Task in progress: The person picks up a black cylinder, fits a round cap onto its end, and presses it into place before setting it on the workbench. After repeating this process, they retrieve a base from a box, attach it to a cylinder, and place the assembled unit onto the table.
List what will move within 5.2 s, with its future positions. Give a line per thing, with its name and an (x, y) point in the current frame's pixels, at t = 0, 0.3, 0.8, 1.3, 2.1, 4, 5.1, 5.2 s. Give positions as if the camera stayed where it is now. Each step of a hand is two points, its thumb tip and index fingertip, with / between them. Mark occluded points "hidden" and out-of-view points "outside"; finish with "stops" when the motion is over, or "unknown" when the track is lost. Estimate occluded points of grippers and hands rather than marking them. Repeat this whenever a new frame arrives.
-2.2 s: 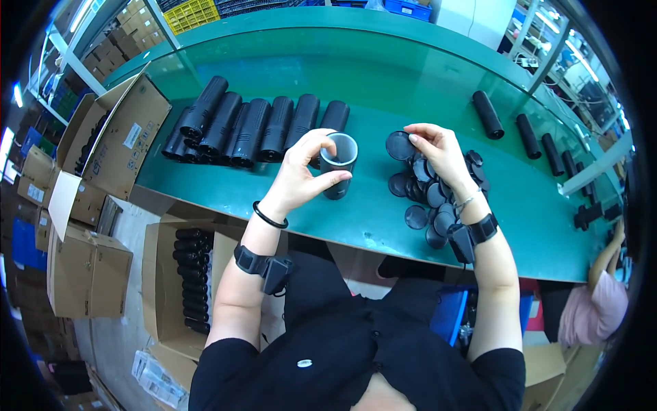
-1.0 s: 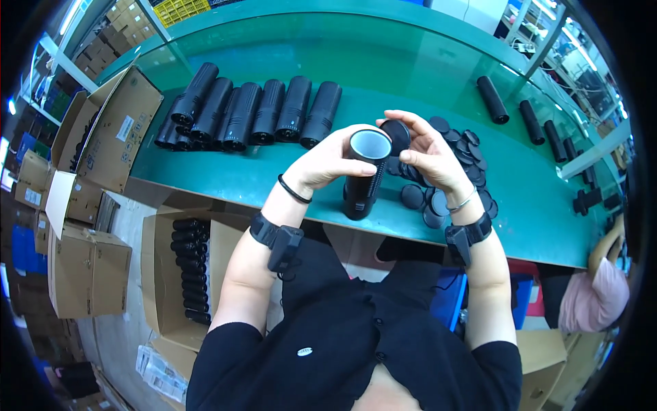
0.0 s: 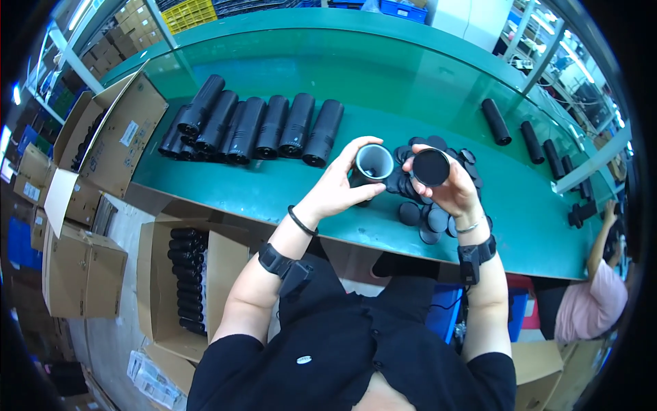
black ribbed cylinder: (369, 173) (370, 167) (383, 179) (382, 182) (381, 176) (385, 149) (482, 115) (482, 115)
black ribbed cylinder: (323, 133) (323, 133) (323, 133) (323, 133) (323, 133) (323, 133) (342, 133) (341, 140)
round black cap: (430, 166) (431, 161) (419, 171) (430, 214) (411, 169) (367, 122) hidden hidden
left hand: (383, 191)/(379, 141) (389, 184)/(376, 138) (406, 201)/(405, 154) (405, 205)/(404, 160) (422, 198)/(405, 151) (368, 112)/(378, 104) (354, 145)/(330, 106) (351, 150)/(334, 122)
right hand: (457, 162)/(412, 144) (455, 159)/(420, 138) (419, 197)/(412, 151) (441, 231)/(412, 190) (419, 187)/(406, 151) (387, 200)/(388, 144) (407, 161)/(401, 149) (405, 172)/(398, 160)

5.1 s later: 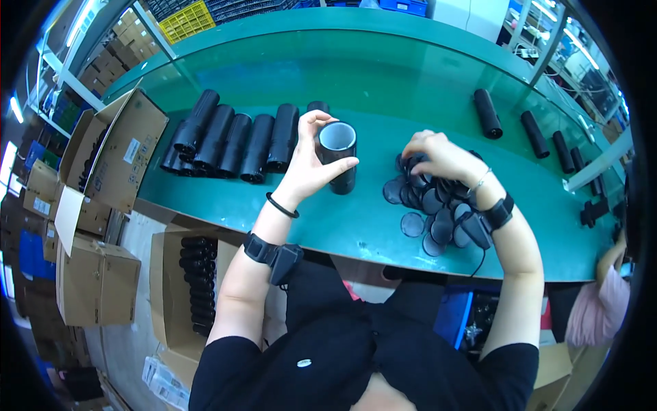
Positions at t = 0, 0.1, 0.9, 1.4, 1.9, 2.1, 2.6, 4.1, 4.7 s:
black ribbed cylinder: (338, 156) (340, 160) (352, 188) (375, 209) (359, 190) (372, 193) (384, 196) (368, 193) (396, 142)
round black cap: (415, 164) (412, 169) (396, 156) (406, 170) (421, 175) (412, 186) (407, 192) (389, 192) (359, 113)
left hand: (356, 160)/(330, 118) (354, 164)/(335, 136) (370, 195)/(369, 152) (390, 221)/(398, 174) (381, 205)/(375, 155) (391, 214)/(387, 165) (404, 220)/(406, 169) (402, 208)/(390, 154) (334, 101)/(356, 97)
right hand: (416, 171)/(409, 158) (413, 182)/(406, 170) (405, 144)/(403, 144) (412, 190)/(401, 141) (424, 190)/(411, 149) (413, 212)/(403, 158) (413, 220)/(401, 173) (390, 188)/(379, 173) (414, 188)/(414, 137)

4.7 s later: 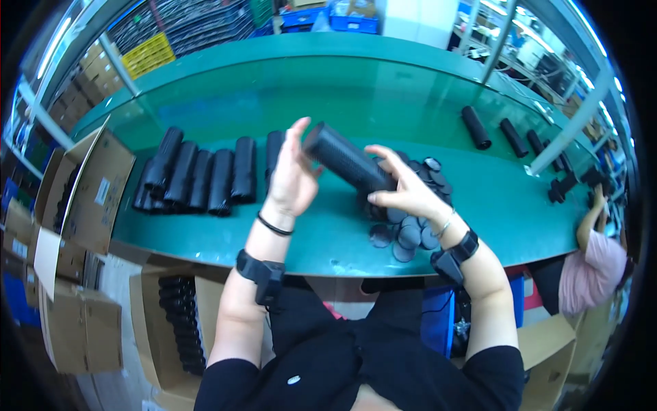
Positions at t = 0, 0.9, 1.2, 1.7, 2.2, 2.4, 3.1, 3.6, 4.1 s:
black ribbed cylinder: (349, 160) (436, 128) stops
black ribbed cylinder: (274, 157) (301, 182) (300, 196) (293, 192) (330, 222) (333, 226) (340, 217) stops
round black cap: hidden hidden (379, 184) (370, 174) (357, 185) (361, 195) (371, 206) (368, 209) (366, 210)
left hand: (288, 129)/(309, 122) (315, 183)/(289, 144) (316, 202)/(292, 178) (310, 189)/(295, 165) (351, 235)/(351, 193) (354, 240)/(354, 197) (372, 230)/(362, 189) (381, 231)/(364, 191) (378, 229)/(361, 193)
right hand: (373, 200)/(367, 153) (389, 155)/(384, 147) (384, 196)/(377, 175) (375, 166)/(379, 167) (373, 185)/(355, 171) (376, 209)/(350, 180) (378, 238)/(361, 191) (376, 231)/(361, 194) (376, 231)/(358, 196)

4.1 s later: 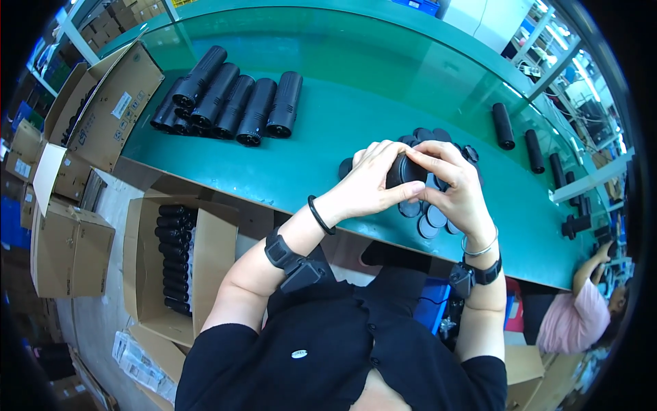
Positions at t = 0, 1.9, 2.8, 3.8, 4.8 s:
black ribbed cylinder: (386, 171) (428, 90) (511, 121) stops
black ribbed cylinder: (284, 105) (284, 105) (360, 130) (381, 181) (390, 198)
round black cap: (413, 171) (367, 75) hidden hidden hidden
round black cap: hidden hidden (412, 147) (412, 149) (417, 166)
left hand: (420, 193)/(409, 153) (330, 87)/(324, 72) (380, 139)/(357, 91) (391, 203)/(402, 159) (394, 212)/(409, 169)
right hand: (417, 195)/(412, 154) (421, 137)/(426, 106) (411, 152)/(415, 139) (427, 175)/(429, 157) (438, 181)/(414, 137)

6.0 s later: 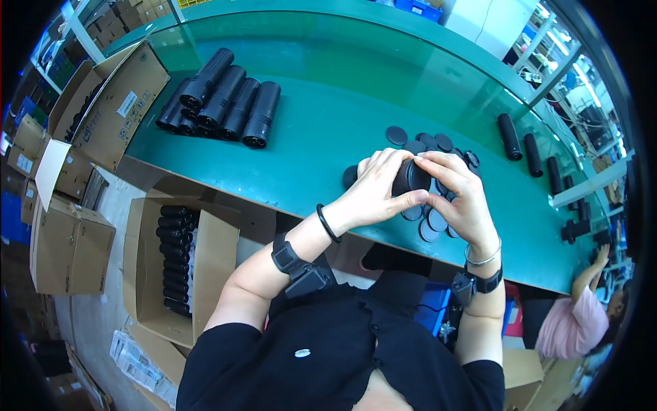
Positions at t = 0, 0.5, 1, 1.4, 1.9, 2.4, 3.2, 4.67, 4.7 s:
black ribbed cylinder: (391, 177) (383, 175) (406, 180) (404, 165) (453, 106) (480, 110) (506, 133) stops
black ribbed cylinder: (206, 78) (206, 78) (206, 78) (206, 78) (206, 78) (209, 54) (361, 158) (382, 159) (383, 160)
round black cap: (418, 177) (407, 176) (390, 185) (372, 167) (439, 78) hidden hidden hidden hidden
round black cap: (396, 136) (396, 136) (396, 136) (396, 136) (396, 136) (396, 136) (424, 139) (434, 157) (436, 158)
left hand: (423, 201)/(410, 156) (416, 191)/(408, 158) (406, 202)/(400, 146) (392, 181)/(385, 133) (281, 66)/(262, 53) (231, 62)/(211, 34) (378, 174)/(372, 136) (400, 183)/(394, 139) (401, 183)/(395, 140)
right hand: (425, 197)/(418, 161) (413, 192)/(408, 160) (400, 182)/(386, 162) (391, 170)/(377, 148) (455, 123)/(463, 107) (474, 121)/(485, 106) (452, 128)/(415, 112) (459, 161)/(433, 132) (457, 165)/(434, 133)

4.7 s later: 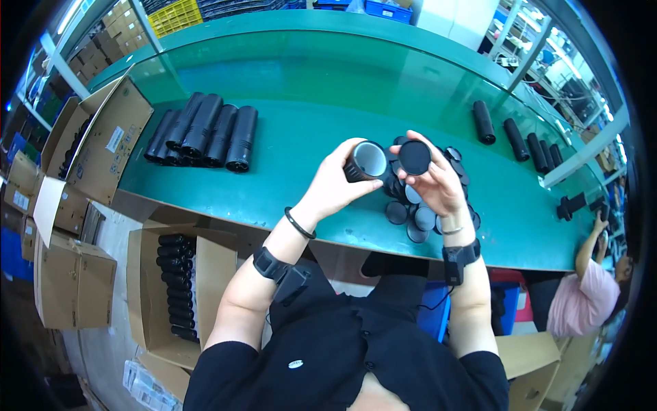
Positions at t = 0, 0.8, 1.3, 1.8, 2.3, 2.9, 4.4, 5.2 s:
black ribbed cylinder: (360, 166) (367, 181) (365, 182) (354, 183) (358, 162) (452, 110) (465, 113) (465, 113)
black ribbed cylinder: (242, 138) (242, 138) (242, 138) (242, 138) (242, 138) (248, 138) (366, 181) (366, 177)
round black cap: (414, 157) (394, 176) (387, 181) (379, 186) (347, 139) (451, 93) hidden hidden
round black cap: hidden hidden hidden hidden hidden hidden (394, 163) (408, 135)
left hand: (382, 187)/(371, 144) (403, 198)/(389, 159) (394, 193)/(385, 161) (391, 200)/(375, 146) (355, 139)/(356, 119) (257, 131)/(246, 99) (372, 207)/(381, 163) (366, 189)/(361, 144)
right hand: (434, 161)/(409, 132) (400, 198)/(393, 160) (389, 202)/(384, 164) (383, 182)/(370, 166) (373, 195)/(368, 144) (444, 124)/(459, 110) (406, 141)/(382, 147) (410, 155)/(405, 117)

